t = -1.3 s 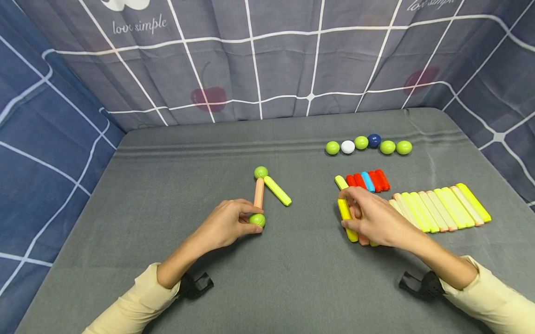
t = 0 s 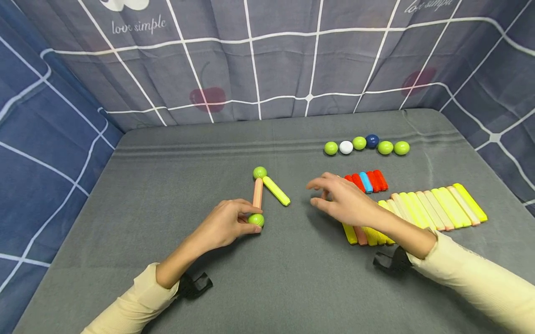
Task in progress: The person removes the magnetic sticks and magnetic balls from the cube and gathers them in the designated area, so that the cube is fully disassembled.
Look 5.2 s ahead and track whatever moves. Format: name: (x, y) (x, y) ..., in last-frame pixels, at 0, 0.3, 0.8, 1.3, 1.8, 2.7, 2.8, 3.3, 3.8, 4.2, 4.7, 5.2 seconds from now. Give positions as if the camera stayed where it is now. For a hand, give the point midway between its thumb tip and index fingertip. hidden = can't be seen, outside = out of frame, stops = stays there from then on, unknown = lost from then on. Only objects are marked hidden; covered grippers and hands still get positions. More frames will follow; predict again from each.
pale yellow long magnetic stick: (277, 191) (277, 191) (278, 193) (290, 199) (321, 217) (338, 221) (338, 221) (338, 222) (338, 222) (333, 224) stops
green magnetic ball: (257, 221) (256, 220) (257, 220) (257, 219) (258, 222) (258, 222) (258, 222) (260, 226) (260, 227) (271, 221) (276, 215) (278, 215)
green magnetic ball: (260, 173) (260, 173) (264, 173) (258, 173) (259, 175) (252, 175) (252, 175) (246, 179) (247, 179) (235, 186) (232, 190) (233, 191)
left hand: (260, 225) (260, 224) (260, 224) (260, 220) (261, 220) (260, 216) (260, 216) (257, 212) (258, 210) (252, 206) stops
right hand: (308, 198) (276, 191) (271, 189) (283, 193) (313, 210) (334, 211) (334, 211) (333, 212) (332, 212) (325, 212) (299, 213) (273, 219)

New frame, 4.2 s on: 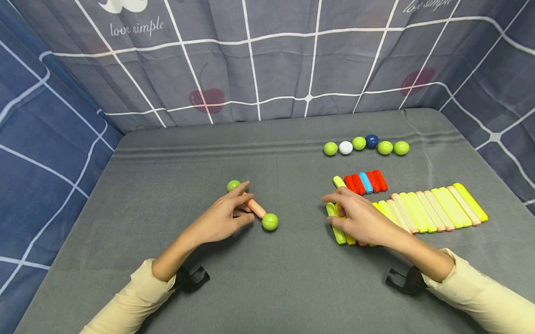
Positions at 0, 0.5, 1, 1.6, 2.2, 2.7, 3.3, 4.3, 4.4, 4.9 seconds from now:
peach long magnetic stick: (252, 205) (254, 204) (255, 204) (262, 210) stops
green magnetic ball: (270, 222) (276, 216) (277, 216) (289, 215) (291, 214) (306, 155) (315, 152) stops
green magnetic ball: (234, 187) (232, 191) (232, 192) (236, 203) (238, 207) stops
left hand: (251, 207) (253, 206) (253, 206) (239, 204) stops
right hand: (325, 213) (298, 214) (273, 220) (283, 221) (283, 217) (301, 153) (311, 147) (298, 156) (289, 171) (269, 212)

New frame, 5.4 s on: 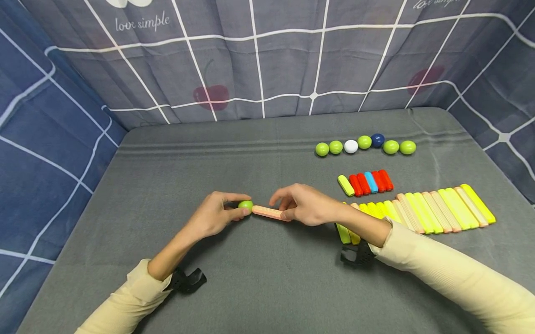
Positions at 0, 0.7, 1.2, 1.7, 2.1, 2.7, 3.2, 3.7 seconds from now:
peach long magnetic stick: (272, 213) (302, 217) (308, 218) (319, 219) (326, 220) stops
green magnetic ball: (246, 206) (243, 204) (242, 204) (242, 204) (243, 204) (242, 205) (243, 205) (278, 163)
left hand: (247, 207) (244, 205) (244, 205) (244, 206) (243, 206) (243, 206) (244, 205) (279, 165)
right hand: (275, 215) (299, 214) (302, 218) (313, 220) (320, 223) (326, 231) (324, 222) (324, 221)

